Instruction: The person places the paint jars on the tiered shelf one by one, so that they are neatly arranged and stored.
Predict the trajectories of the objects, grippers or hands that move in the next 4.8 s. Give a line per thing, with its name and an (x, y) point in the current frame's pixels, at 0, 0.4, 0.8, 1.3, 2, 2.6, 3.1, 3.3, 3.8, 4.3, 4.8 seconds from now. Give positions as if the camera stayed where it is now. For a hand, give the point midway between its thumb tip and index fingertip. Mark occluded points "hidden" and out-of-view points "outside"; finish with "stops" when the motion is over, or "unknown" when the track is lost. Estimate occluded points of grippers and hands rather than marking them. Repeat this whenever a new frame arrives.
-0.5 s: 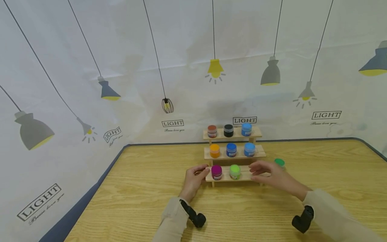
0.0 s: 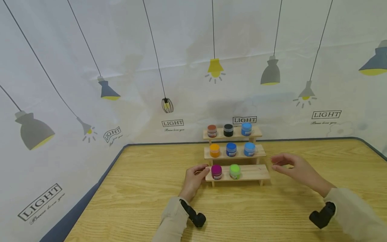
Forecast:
dark green paint jar: (279, 164) (279, 164) (279, 164) (279, 164) (279, 164) (279, 164) (281, 163) (281, 165) (274, 167) (263, 170) (256, 170)
right hand: (268, 161) (274, 154) (277, 153) (274, 156) (271, 159) (271, 160) (273, 158) (273, 160) (267, 162) (256, 165) (250, 165)

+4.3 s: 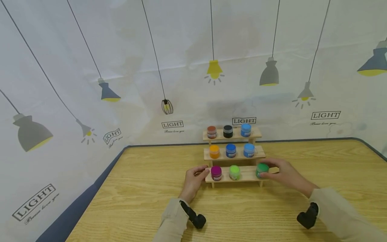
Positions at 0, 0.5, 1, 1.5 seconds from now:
dark green paint jar: (262, 171) (255, 171) stops
right hand: (256, 166) (250, 166) stops

